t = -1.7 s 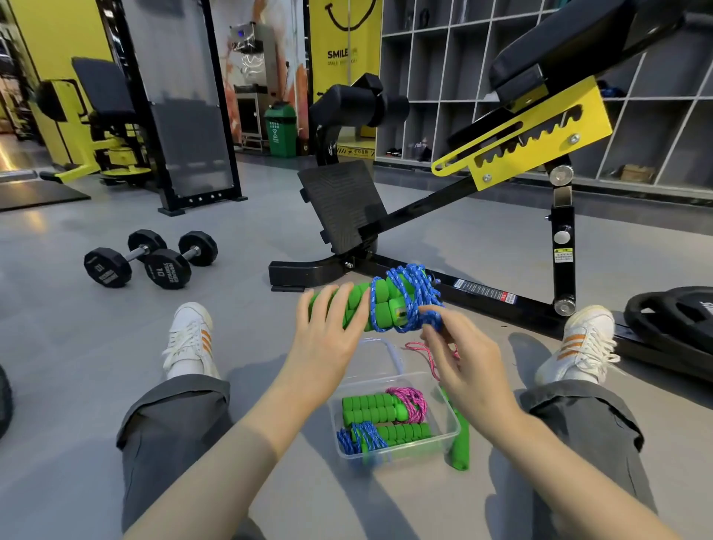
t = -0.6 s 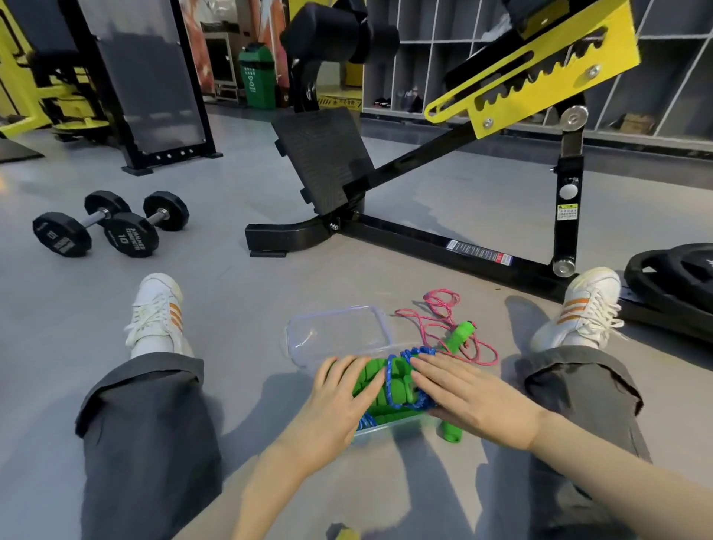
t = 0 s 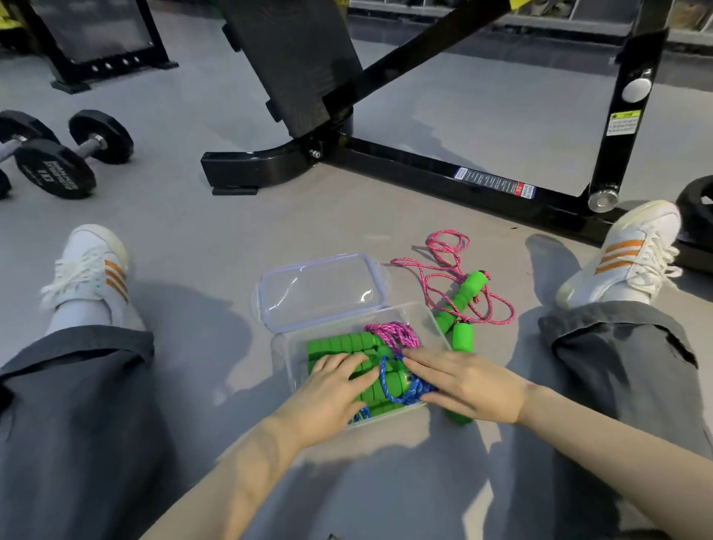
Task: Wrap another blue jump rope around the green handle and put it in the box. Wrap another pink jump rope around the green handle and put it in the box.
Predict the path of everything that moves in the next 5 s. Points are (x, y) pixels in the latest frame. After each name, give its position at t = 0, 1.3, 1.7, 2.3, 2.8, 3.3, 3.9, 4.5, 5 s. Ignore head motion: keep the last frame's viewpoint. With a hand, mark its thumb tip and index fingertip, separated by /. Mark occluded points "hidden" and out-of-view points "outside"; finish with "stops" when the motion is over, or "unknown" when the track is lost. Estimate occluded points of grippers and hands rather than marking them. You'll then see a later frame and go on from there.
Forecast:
blue jump rope with green handles: (379, 384) (382, 387) (378, 393) (369, 394) (368, 393) (380, 392) (357, 390) (327, 377) (327, 377)
pink jump rope with green handles: (461, 312) (461, 312) (461, 312) (461, 312) (461, 312) (461, 312) (461, 312) (465, 304) (459, 326)
left hand: (360, 416)/(378, 371) (359, 449)/(376, 387) (335, 470)/(354, 400) (394, 435)/(386, 389) (426, 415)/(412, 352) (398, 424)/(385, 351) (365, 426)/(344, 389) (501, 402)/(457, 343) (473, 374)/(452, 325)
right hand: (420, 390)/(404, 357) (417, 392)/(408, 360) (406, 408)/(407, 375) (423, 391)/(413, 369) (425, 368)/(416, 356) (416, 423)/(418, 347) (407, 415)/(405, 352) (479, 319)/(472, 313) (456, 315)/(459, 315)

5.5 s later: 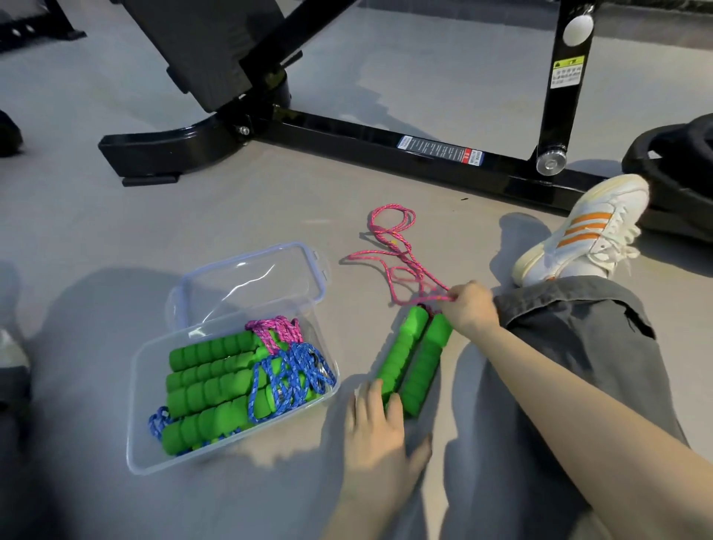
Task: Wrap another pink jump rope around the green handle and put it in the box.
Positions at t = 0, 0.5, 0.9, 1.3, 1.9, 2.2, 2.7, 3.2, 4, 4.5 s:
pink jump rope with green handles: (414, 351) (406, 366) (392, 396) (379, 411) (62, 362) outside outside outside (96, 363) (69, 363)
left hand: (427, 453)/(396, 416) (384, 432)/(391, 415) (379, 444)/(396, 403) (350, 487)/(395, 408) (46, 404)/(114, 314) outside outside outside outside/(141, 332) (44, 425)/(149, 302)
right hand: (438, 297)/(439, 311) (431, 308)/(451, 329) (422, 327)/(433, 283) (431, 363)/(396, 349) (382, 366)/(390, 371) (463, 209)/(470, 229) unknown

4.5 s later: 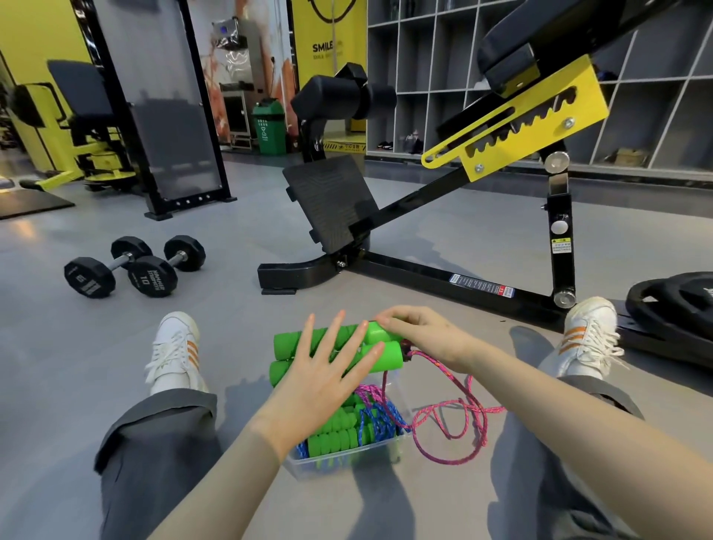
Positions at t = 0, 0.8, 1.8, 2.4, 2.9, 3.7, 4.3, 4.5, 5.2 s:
pink jump rope with green handles: (348, 351) (353, 360) (357, 352) (344, 335) (343, 327) (378, 345) (404, 335) (401, 339) (371, 312)
left hand: (325, 378)/(372, 334) (328, 380)/(378, 350) (300, 379)/(369, 336) (276, 358)/(355, 323) (298, 349)/(367, 323) (355, 340)/(400, 341) (362, 335)/(389, 312) (363, 338)/(391, 317) (333, 315)/(360, 295)
right hand: (377, 319)/(368, 328) (388, 402)/(371, 338) (395, 373)/(373, 307) (412, 322)/(417, 325) (378, 375)/(381, 386) (428, 317)/(408, 312) (425, 301)/(409, 310) (420, 309)/(395, 313) (396, 360)/(385, 359)

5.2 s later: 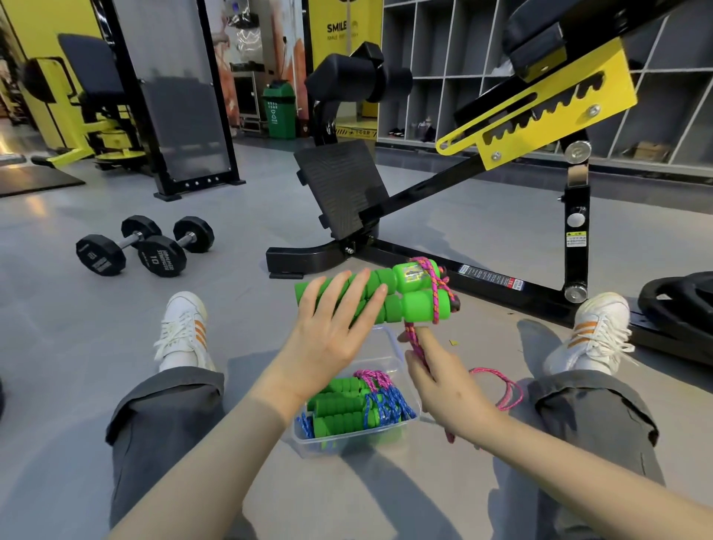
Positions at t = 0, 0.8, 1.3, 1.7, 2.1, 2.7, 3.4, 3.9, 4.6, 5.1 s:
pink jump rope with green handles: (384, 296) (371, 326) (392, 342) (394, 317) (380, 301) (350, 312) (429, 344) (410, 303) (366, 282) (352, 292)
left hand: (346, 297)/(373, 279) (331, 319)/(359, 306) (349, 337)/(384, 320) (362, 313)/(387, 298) (341, 298)/(370, 283) (314, 313)/(338, 294) (387, 334)/(415, 319) (371, 301)/(402, 285) (325, 284)/(356, 264) (319, 295)/(344, 279)
right hand: (407, 345)/(396, 343) (398, 273)/(410, 280) (419, 241)/(423, 254) (414, 341)/(424, 337) (425, 344)/(401, 360) (423, 338)/(409, 348) (420, 260)/(446, 278) (435, 329)/(431, 363) (398, 330)/(398, 348) (407, 331)/(401, 334)

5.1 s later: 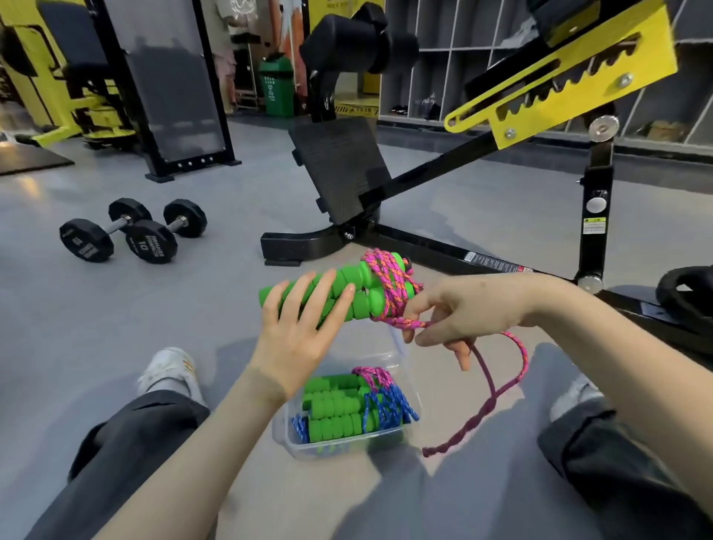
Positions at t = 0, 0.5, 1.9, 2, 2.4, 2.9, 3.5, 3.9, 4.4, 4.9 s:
pink jump rope with green handles: (350, 292) (361, 316) (357, 277) (361, 280) (357, 292) (359, 297) (375, 314) (455, 356) (412, 306) (373, 299)
left hand: (311, 295)/(341, 276) (308, 318)/(349, 295) (313, 294)/(340, 264) (315, 295)/(342, 266) (312, 316)/(338, 278) (336, 332)/(342, 294) (314, 344)/(360, 298) (412, 340)/(449, 331) (369, 319)/(396, 287) (327, 330)/(355, 284)
right hand: (413, 338)/(407, 341) (479, 317)/(451, 319) (419, 318)/(406, 339) (417, 323)/(410, 341) (416, 338)/(436, 355) (438, 351)/(459, 367) (473, 278)/(467, 281) (477, 288)/(467, 293) (446, 325)/(439, 339) (422, 350)/(434, 368)

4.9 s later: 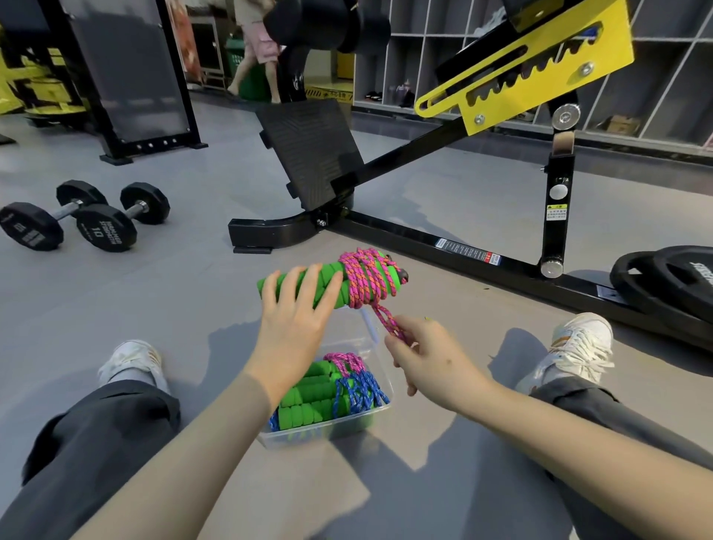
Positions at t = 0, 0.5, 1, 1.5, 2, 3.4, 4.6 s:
pink jump rope with green handles: (340, 283) (346, 294) (394, 324) (388, 316) (389, 323) (371, 306) (379, 303)
left hand: (294, 315)/(322, 269) (294, 334)/(332, 280) (353, 325)/(385, 306) (348, 318)/(379, 300) (352, 320)/(381, 306) (347, 305)/(370, 291) (344, 304)/(369, 290)
right hand: (389, 332)/(400, 350) (404, 297)/(386, 291) (414, 290)/(404, 274) (415, 280)/(416, 259) (417, 296)/(406, 286) (394, 297)/(385, 286) (415, 274)/(423, 267)

